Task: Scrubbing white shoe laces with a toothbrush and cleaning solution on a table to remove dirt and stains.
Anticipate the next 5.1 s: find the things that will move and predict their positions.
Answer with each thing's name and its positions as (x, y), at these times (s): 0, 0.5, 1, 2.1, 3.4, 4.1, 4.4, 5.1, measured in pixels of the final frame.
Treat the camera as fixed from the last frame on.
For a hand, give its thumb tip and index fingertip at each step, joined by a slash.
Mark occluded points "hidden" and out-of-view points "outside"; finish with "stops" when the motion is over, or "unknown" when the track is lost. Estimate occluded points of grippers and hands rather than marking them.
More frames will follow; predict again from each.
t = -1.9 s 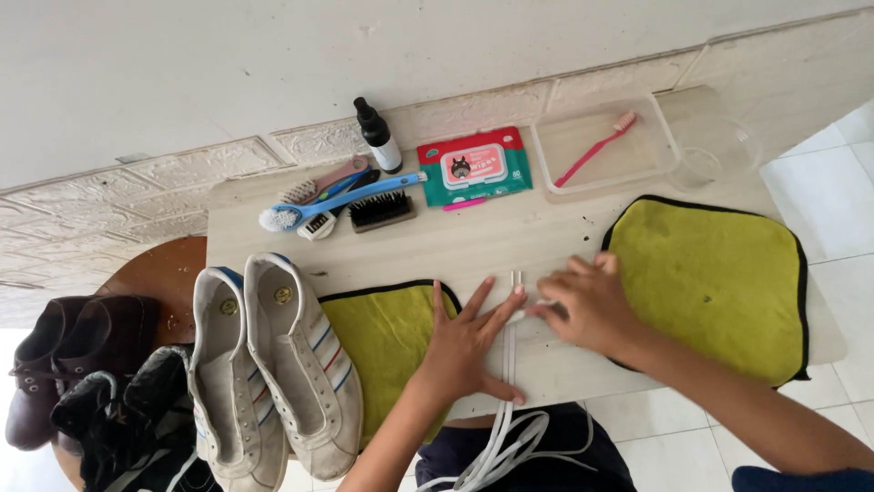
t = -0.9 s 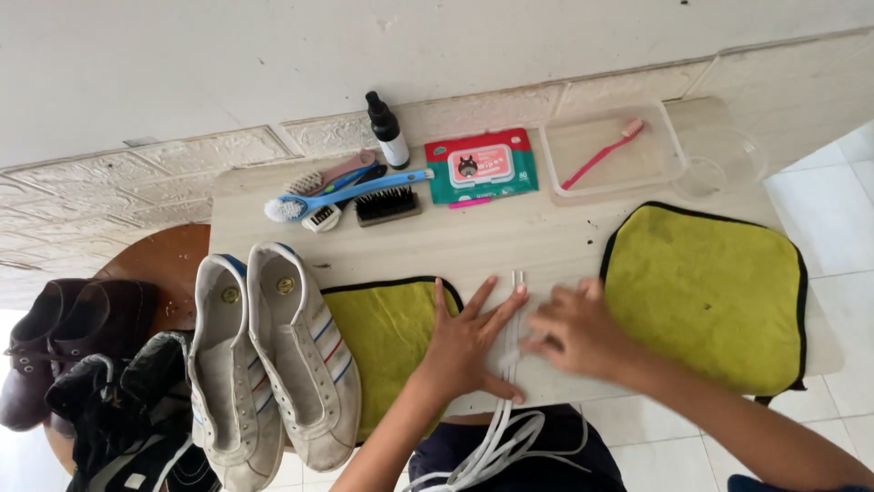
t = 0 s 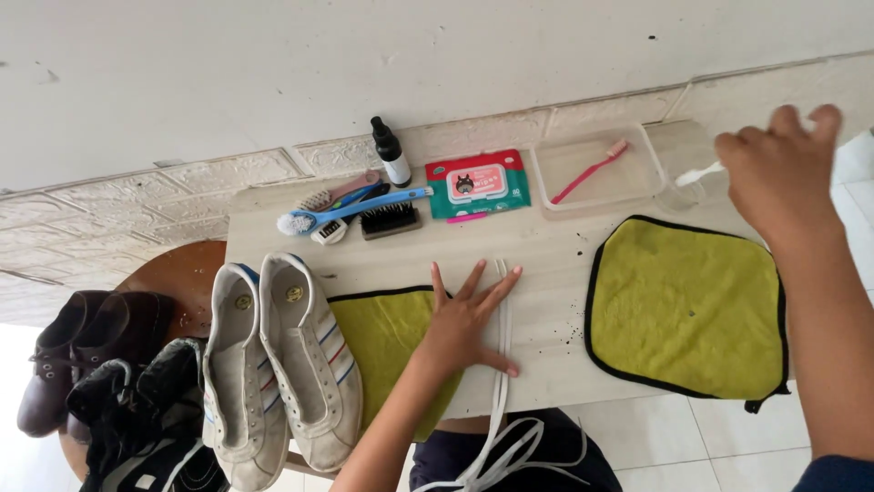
white toothbrush: (721, 165) (720, 178) (533, 322) (516, 373) (525, 319) (511, 367) (511, 370) (514, 362)
left hand: (518, 382)/(516, 272) (510, 391)/(519, 313) (513, 404)/(513, 305) (510, 411)/(512, 308) stops
right hand: (771, 178)/(746, 171) (745, 184)/(741, 181) (523, 328)/(538, 313) (511, 377)/(529, 366) (518, 319)/(540, 317) (507, 368)/(527, 363) (506, 373)/(525, 366) (510, 359)/(524, 346)

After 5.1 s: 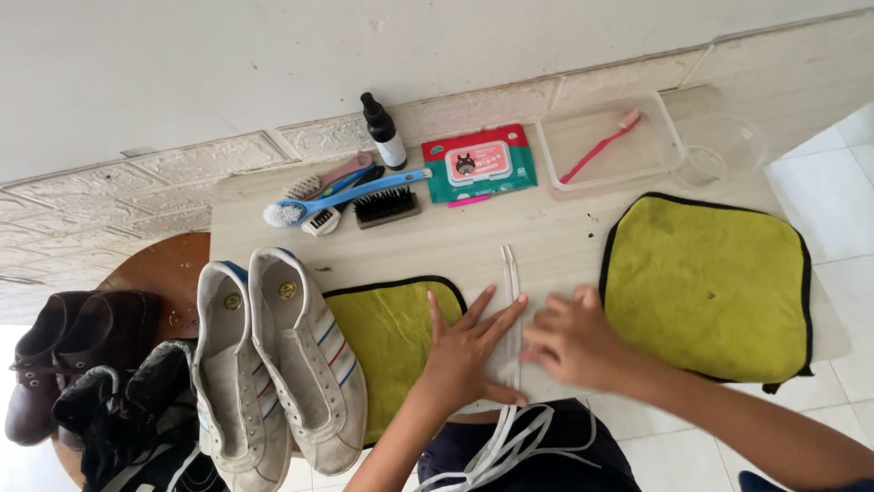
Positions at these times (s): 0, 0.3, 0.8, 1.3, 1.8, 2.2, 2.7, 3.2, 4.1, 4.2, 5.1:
white toothbrush: (524, 355) (534, 322) (524, 370) (535, 322) (564, 289) (541, 330) (524, 336) (561, 257) (656, 250) (604, 306) (528, 364)
left hand: (525, 409)/(522, 300) (528, 410)/(523, 299) (527, 408)/(523, 299) (528, 412)/(524, 298) (536, 415)/(527, 308) (524, 400)/(503, 367) (523, 414)/(514, 403) (532, 403)/(524, 388) (531, 401)/(530, 319) (526, 405)/(527, 315) (516, 423)/(517, 313)
right hand: (520, 352)/(535, 338) (527, 325)/(527, 308) (521, 374)/(545, 361) (529, 328)/(542, 317) (551, 294)/(572, 291) (554, 318)/(518, 318) (524, 315)/(523, 330) (556, 280)/(551, 243) (654, 251)/(656, 241) (591, 322)/(604, 301) (524, 368)/(538, 358)

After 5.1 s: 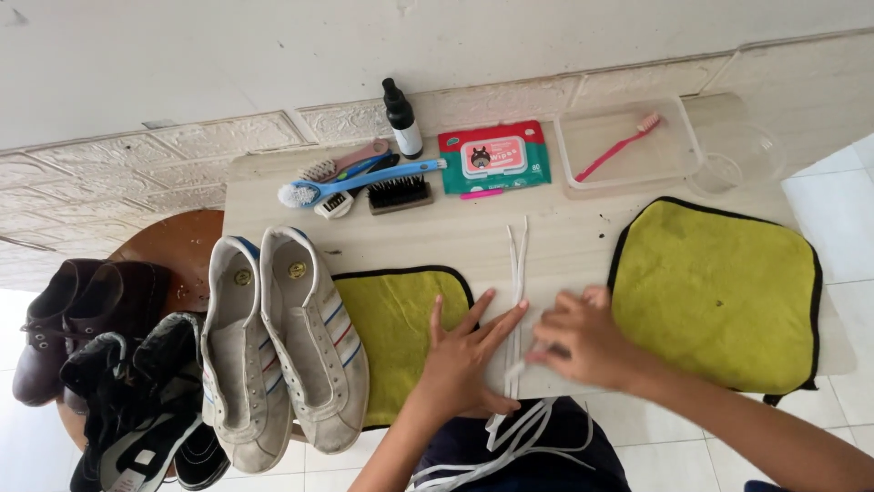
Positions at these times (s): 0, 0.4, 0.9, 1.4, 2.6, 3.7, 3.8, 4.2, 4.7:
white toothbrush: (530, 358) (541, 312) (522, 375) (525, 350) (775, 143) (536, 314) (522, 364) (522, 371) (529, 345)
right hand: (526, 361)/(540, 352) (529, 319)/(553, 311) (519, 374)/(535, 362) (523, 351)/(542, 342) (818, 171)/(795, 139) (531, 306)/(557, 312) (529, 357)/(538, 360) (521, 367)/(539, 365) (542, 340)/(537, 346)

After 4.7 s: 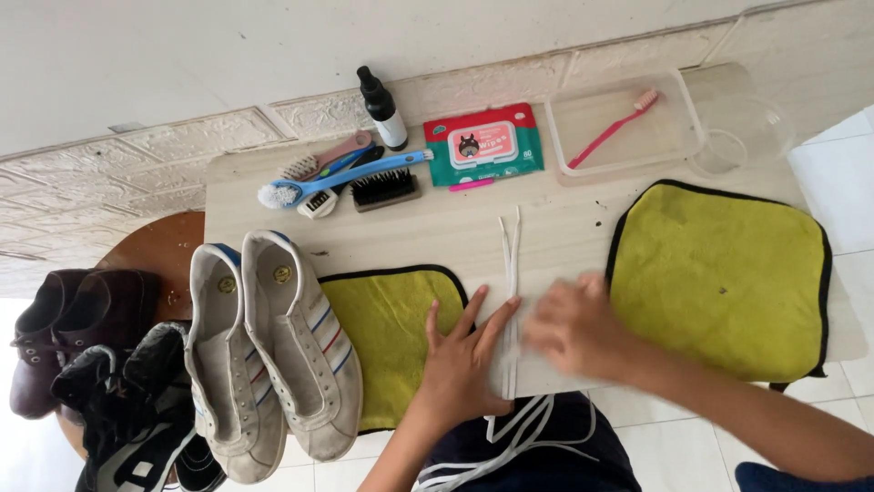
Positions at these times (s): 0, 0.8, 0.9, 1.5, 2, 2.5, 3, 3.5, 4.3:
white toothbrush: (527, 343) (532, 328) (530, 316) (530, 314) (525, 356) (560, 277) (519, 330) (515, 331) (518, 256)
left hand: (505, 411)/(515, 303) (508, 410)/(515, 303) (510, 411)/(515, 303) (510, 411)/(515, 304) (508, 410)/(515, 303) (531, 432)/(491, 310) (510, 393)/(442, 316) (468, 375)/(414, 323) (500, 383)/(493, 370)
right hand: (540, 337)/(535, 344) (537, 331)/(531, 336) (528, 317)/(541, 309) (527, 312)/(541, 307) (521, 359)/(536, 356) (553, 285)/(565, 280) (530, 319)/(508, 323) (522, 317)/(514, 326) (537, 248)/(517, 257)

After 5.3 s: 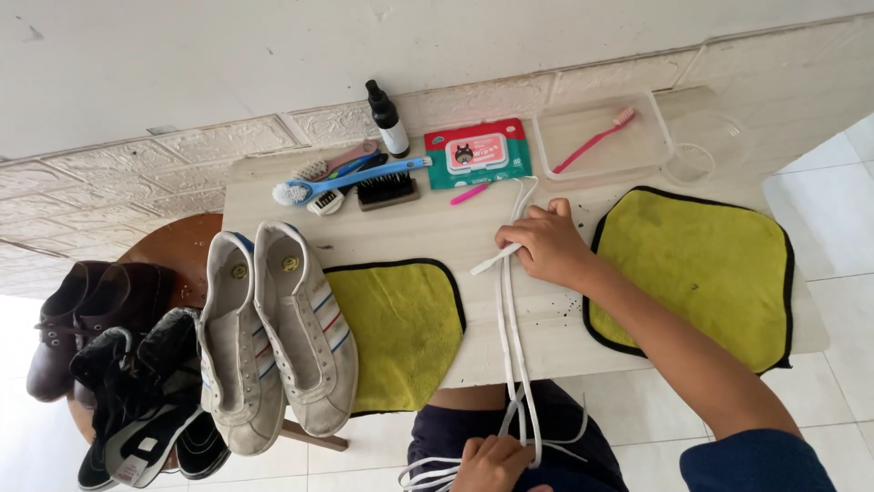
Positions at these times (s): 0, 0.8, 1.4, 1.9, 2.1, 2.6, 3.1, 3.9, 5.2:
white toothbrush: (505, 253) (505, 251) (512, 244) (736, 136) (706, 149) (602, 249) (528, 276) (516, 310) (711, 153)
pair of white shoelaces: (515, 364) (504, 361) (504, 352) (507, 342) (503, 345) (497, 341) (496, 338) (493, 337) (500, 333)
right hand: (527, 245)/(507, 252) (519, 244)/(510, 248) (529, 241)/(504, 230) (785, 147)/(766, 133) (751, 156)/(720, 143) (606, 246)/(612, 239) (527, 277)/(536, 276) (520, 305)/(531, 308) (769, 160)/(727, 150)

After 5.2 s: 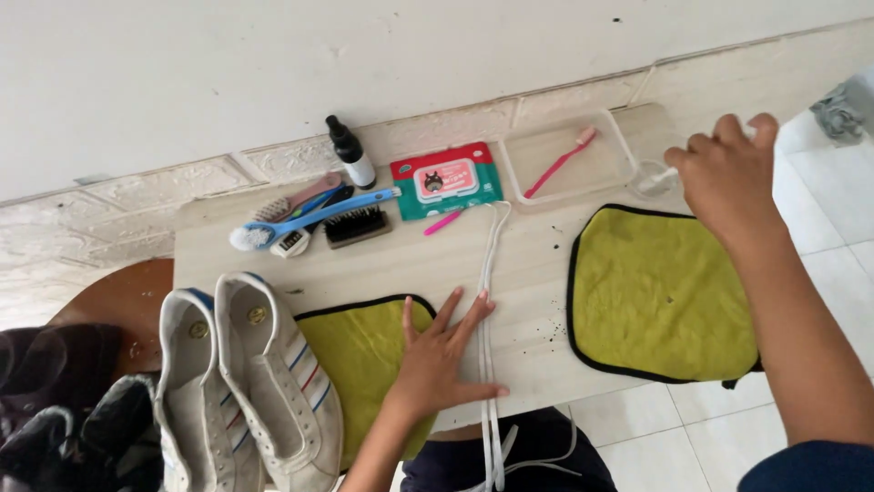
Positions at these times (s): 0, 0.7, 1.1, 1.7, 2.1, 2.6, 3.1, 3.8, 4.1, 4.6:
white toothbrush: (672, 171) (507, 317) (499, 312) (498, 315) (490, 370) (495, 348) (501, 313) (496, 373) (496, 372) (497, 358)
left hand: (508, 395)/(486, 294) (495, 407)/(485, 297) (493, 409)/(482, 293) (494, 407)/(484, 294) (493, 409)/(484, 294) (495, 411)/(484, 295) stops
right hand: (725, 176)/(686, 168) (497, 320)/(518, 311) (492, 323)/(512, 321) (489, 327)/(510, 324) (496, 355)/(505, 350) (499, 335)/(504, 338) (500, 320)/(511, 318) (499, 358)/(512, 354) (496, 355)/(513, 351) (502, 342)/(510, 341)

